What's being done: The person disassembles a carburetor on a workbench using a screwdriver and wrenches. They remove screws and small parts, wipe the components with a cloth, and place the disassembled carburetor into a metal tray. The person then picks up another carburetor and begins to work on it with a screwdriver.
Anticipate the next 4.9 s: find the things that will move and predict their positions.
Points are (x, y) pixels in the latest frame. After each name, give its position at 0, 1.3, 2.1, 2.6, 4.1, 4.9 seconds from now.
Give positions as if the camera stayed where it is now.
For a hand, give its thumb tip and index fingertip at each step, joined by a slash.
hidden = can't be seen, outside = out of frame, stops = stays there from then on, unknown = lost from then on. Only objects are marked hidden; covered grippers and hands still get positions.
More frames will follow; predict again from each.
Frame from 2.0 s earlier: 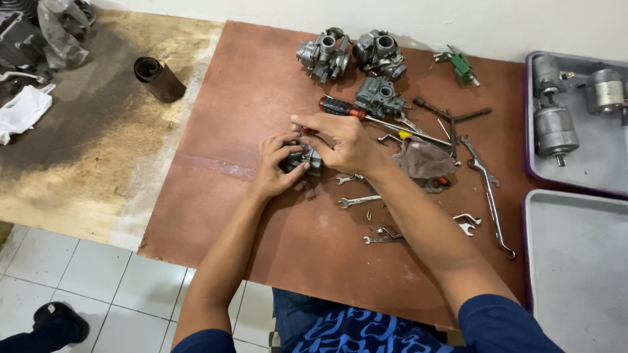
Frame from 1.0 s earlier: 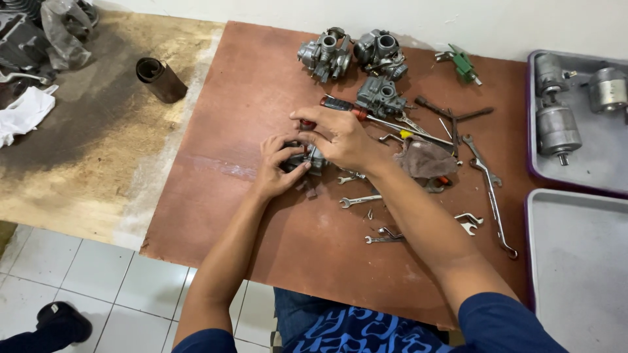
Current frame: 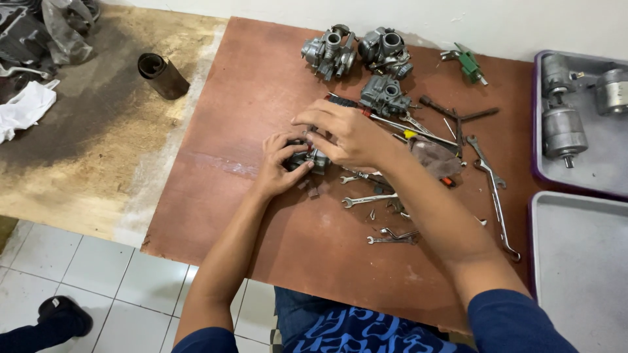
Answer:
right hand: (310, 133)/(293, 123) (316, 138)/(316, 125) (313, 136)/(309, 125) (316, 141)/(314, 130) (313, 129)/(320, 133) (316, 134)/(322, 136)

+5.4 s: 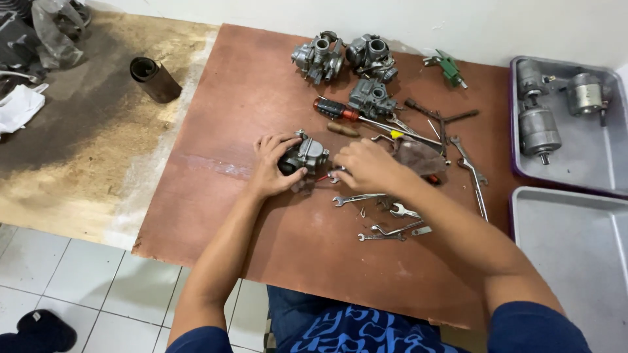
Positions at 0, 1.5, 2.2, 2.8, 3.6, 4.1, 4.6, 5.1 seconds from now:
left hand: (309, 172)/(303, 139) (244, 133)/(252, 114) (264, 138)/(294, 137) (280, 146)/(293, 145) (264, 139)/(288, 147) (266, 141)/(286, 155) (277, 142)/(283, 157) (267, 148)/(284, 159)
right hand: (339, 175)/(340, 165) (310, 162)/(315, 137) (325, 140)/(321, 146) (316, 147)/(313, 139) (317, 143)/(312, 138) (320, 138)/(317, 147) (323, 139)/(316, 136) (317, 146)/(315, 148)

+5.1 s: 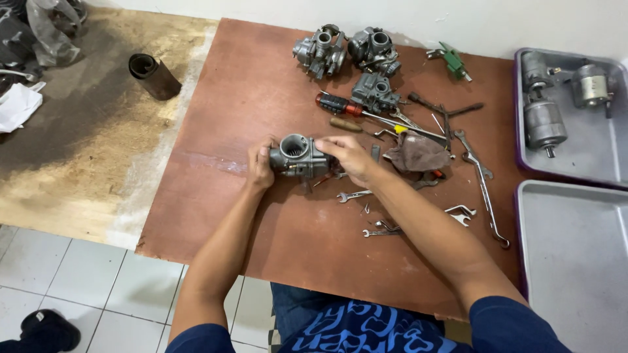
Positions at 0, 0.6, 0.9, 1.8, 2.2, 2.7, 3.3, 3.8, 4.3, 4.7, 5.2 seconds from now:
grey metal carburetor with cylindrical cap: (300, 158) (325, 162) (372, 156) (463, 185) (556, 209) (556, 224) (594, 232) (620, 237) (590, 223) (534, 201) (447, 166)
left hand: (265, 144)/(283, 155) (261, 148)/(284, 130) (257, 135)/(281, 131) (285, 145)/(288, 137) (280, 139)/(285, 133) (283, 141)/(287, 132) (288, 147)/(289, 135) (307, 155)/(306, 146) (456, 165)/(454, 146) (447, 168)/(451, 140) (424, 150)/(443, 121)
right hand: (316, 142)/(313, 144) (343, 156)/(337, 152) (391, 156)/(389, 142) (460, 210)/(486, 173) (544, 228)/(589, 201) (538, 244)/(590, 226) (587, 248)/outside (608, 252)/outside (587, 242)/(623, 224) (528, 221)/(565, 196) (462, 182)/(468, 154)

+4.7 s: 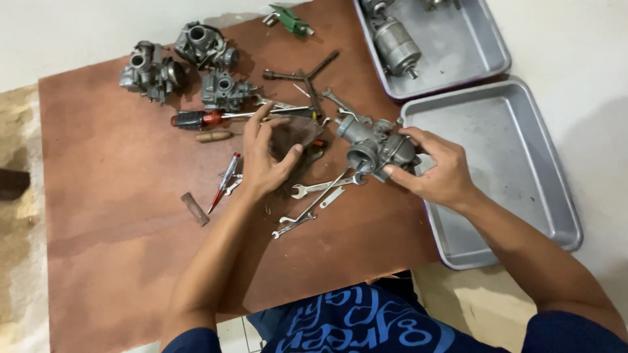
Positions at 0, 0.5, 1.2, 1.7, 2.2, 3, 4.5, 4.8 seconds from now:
grey metal carburetor with cylindrical cap: (378, 147) (300, 149) (285, 156) (283, 161) (271, 158) (456, 126) (413, 160) (409, 161)
metal tray with purple rim: (491, 172) (491, 172) (491, 172) (491, 172) (491, 172) (491, 172) (466, 186) (460, 184)
left hand: (302, 147)/(288, 120) (243, 155)/(262, 110) (250, 137)/(250, 125) (235, 152)/(250, 135) (205, 142)/(230, 124) (251, 132)/(258, 114) (400, 180)/(403, 128) (405, 194)/(413, 135)
right hand: (383, 167)/(398, 130) (312, 159)/(308, 127) (275, 167)/(277, 140) (280, 169)/(276, 146) (272, 182)/(271, 142) (443, 151)/(477, 122) (405, 181)/(430, 148) (406, 182)/(427, 148)

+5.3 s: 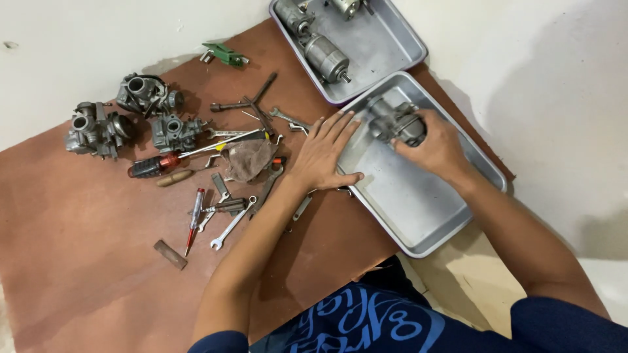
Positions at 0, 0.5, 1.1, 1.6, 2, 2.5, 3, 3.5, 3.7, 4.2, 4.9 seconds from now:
grey metal carburetor with cylindrical cap: (397, 122) (433, 104) (438, 103) (428, 97) stops
metal tray with purple rim: (412, 165) (428, 141) stops
left hand: (363, 181)/(359, 121) (379, 152)/(367, 106) (381, 148)/(361, 102) (174, 121)/(178, 82) (63, 188)/(81, 172) (64, 219)/(97, 203) (17, 260)/(64, 223) (91, 220)/(113, 211) (109, 217)/(116, 214) (94, 231)/(112, 225) (103, 226)/(121, 219)
right hand: (393, 145)/(416, 115) (427, 123)/(456, 103) (432, 127)/(470, 96) (379, 154)/(379, 132) (263, 161)/(258, 142) (235, 176)/(227, 154) stops

